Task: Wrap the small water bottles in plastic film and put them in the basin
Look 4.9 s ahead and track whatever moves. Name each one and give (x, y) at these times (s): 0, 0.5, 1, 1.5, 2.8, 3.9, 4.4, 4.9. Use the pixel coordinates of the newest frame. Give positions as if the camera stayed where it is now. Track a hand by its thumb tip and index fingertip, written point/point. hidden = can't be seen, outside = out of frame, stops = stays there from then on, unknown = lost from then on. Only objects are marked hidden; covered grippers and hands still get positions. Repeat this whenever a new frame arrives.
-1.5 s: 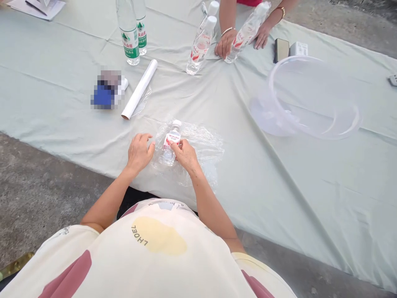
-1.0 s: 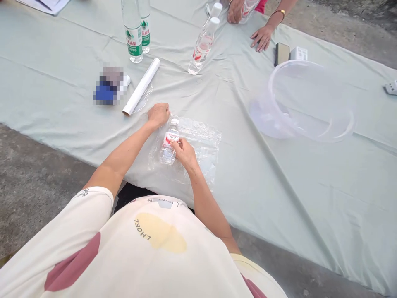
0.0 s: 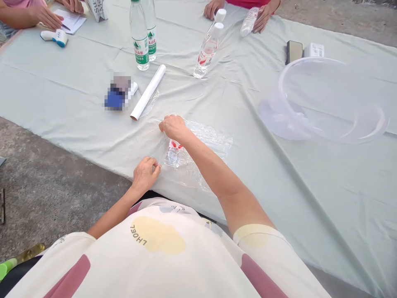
small water bottle with red label: (174, 149) (186, 144) (203, 149) (222, 167) hidden (264, 70) (260, 66) (256, 63)
sheet of clear plastic film: (194, 153) (198, 152) (208, 153) (227, 163) hidden (266, 69) (262, 64) (259, 60)
left hand: (158, 166)/(157, 169) (186, 177)/(187, 183) (214, 196)/(217, 187) (239, 236)/(233, 233) unknown
right hand: (171, 126)/(163, 130) (198, 131)/(188, 133) (217, 140)/(217, 135) (227, 153)/(228, 153) (273, 180)/(277, 178) (294, 36)/(287, 54) unknown

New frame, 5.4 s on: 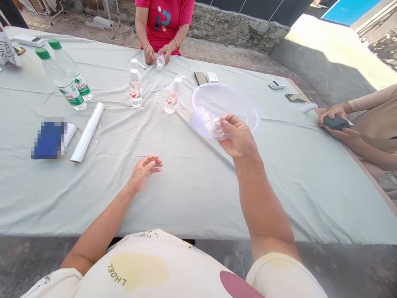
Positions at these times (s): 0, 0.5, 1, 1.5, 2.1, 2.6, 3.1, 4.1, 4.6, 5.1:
small water bottle with red label: (135, 89) (135, 89) (135, 89) (135, 89) (135, 89) (135, 89) (135, 89) (138, 163) (133, 177) (132, 176)
sheet of clear plastic film: (214, 126) (151, 174) (162, 176) (164, 182) (167, 172) (157, 177) (156, 177) (158, 173) stops
left hand: (157, 160)/(159, 158) (153, 167)/(161, 165) (150, 171)/(151, 174) (169, 175)/(162, 178) (134, 166)/(130, 169) (145, 180)/(151, 173) (132, 197)/(139, 164) (138, 197)/(137, 158) (135, 194)/(134, 157) (118, 187)/(117, 179)
right hand: (218, 119)/(220, 121) (174, 185)/(169, 184) (172, 176)/(173, 179) (164, 181)/(168, 182) (198, 172)/(200, 175) (163, 184)/(161, 168) (178, 169)/(176, 159) (139, 154)/(139, 162) (129, 174)/(140, 179) (123, 173)/(142, 161)

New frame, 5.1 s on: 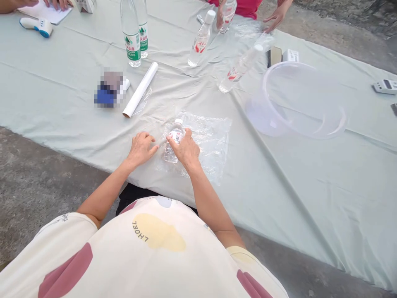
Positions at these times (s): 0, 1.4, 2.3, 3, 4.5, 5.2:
small water bottle with red label: (174, 142) (189, 145) (231, 156) (246, 156) (217, 114) (259, 5)
sheet of clear plastic film: (195, 149) (201, 147) (222, 150) (241, 150) (218, 116) (264, 1)
left hand: (158, 148)/(158, 141) (193, 178)/(194, 173) unknown
right hand: (168, 136)/(184, 130) (195, 137)/(192, 136) (213, 155)/(222, 150) (234, 162)/(235, 160) (245, 87)/(235, 93) (243, 25)/(255, 23)

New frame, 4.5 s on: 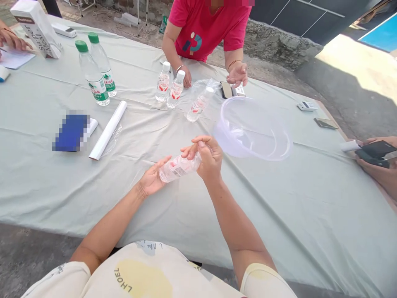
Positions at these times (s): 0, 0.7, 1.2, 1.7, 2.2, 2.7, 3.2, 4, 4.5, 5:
small water bottle with red label: (180, 166) (191, 81) (231, 104) stops
sheet of clear plastic film: (182, 165) (196, 76) (224, 96) stops
sheet of clear plastic film: hidden hidden (245, 137) (253, 127) (182, 176) (166, 182) (190, 191) (166, 178) (174, 177) (180, 176)
left hand: (164, 161)/(171, 159) (168, 166)/(174, 165) (170, 165)/(175, 164) (171, 166)/(176, 165) (180, 174)/(176, 175) (162, 169)/(161, 170) (181, 195)/(173, 195) (140, 170)/(141, 165) (163, 182)/(162, 161) unknown
right hand: (200, 138)/(194, 140) (192, 79)/(201, 76) (241, 108)/(245, 109) (246, 133)/(247, 129) (192, 189)/(191, 180) (209, 201)/(210, 195) (184, 199)/(186, 200) (189, 173)/(192, 177) (196, 179)/(201, 182) (216, 174)/(214, 177)

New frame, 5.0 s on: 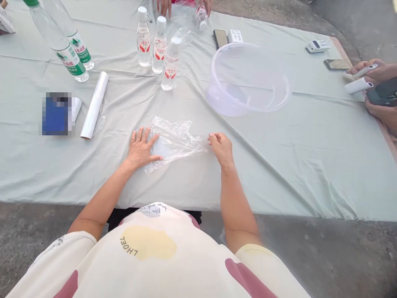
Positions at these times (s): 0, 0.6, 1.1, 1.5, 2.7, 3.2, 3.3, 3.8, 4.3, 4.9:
small water bottle with red label: (159, 46) (159, 46) (159, 46) (159, 46) (188, 80) (186, 174) (182, 177) (210, 170) (245, 146) (182, 151)
sheet of clear plastic film: (175, 144) (175, 148) (176, 150) (176, 153) (142, 161) (152, 196) (151, 182) (173, 151) (182, 150) (166, 150)
right hand: (209, 136)/(209, 139) (202, 139)/(208, 140) (185, 173)/(178, 162) (213, 188)/(210, 195) (201, 26)/(201, 37) (165, 157)/(160, 157) (157, 168)/(153, 166) (202, 151)/(199, 150) (265, 120)/(265, 120) (179, 128)/(177, 132)

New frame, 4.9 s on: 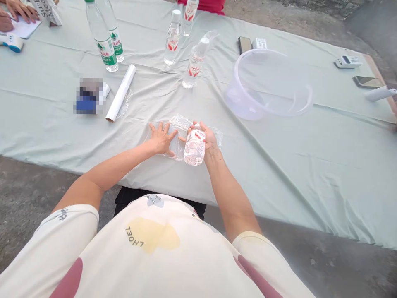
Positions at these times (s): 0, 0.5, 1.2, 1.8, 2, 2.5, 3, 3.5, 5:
small water bottle with red label: (195, 145) (200, 136) (236, 187) (179, 141) (175, 143) (173, 143) (172, 141) (169, 140) (189, 154)
sheet of clear plastic film: (183, 137) (183, 142) (183, 148) (183, 148) (183, 148) (183, 148) (186, 154) (183, 155) (203, 157)
right hand: (197, 120)/(195, 124) (199, 113)/(197, 118) (227, 153)/(223, 155) (183, 116)/(180, 118) (182, 116)/(180, 119) (182, 115)/(180, 120) (179, 120)/(177, 123) (180, 117)/(173, 116) (204, 143)/(202, 139)

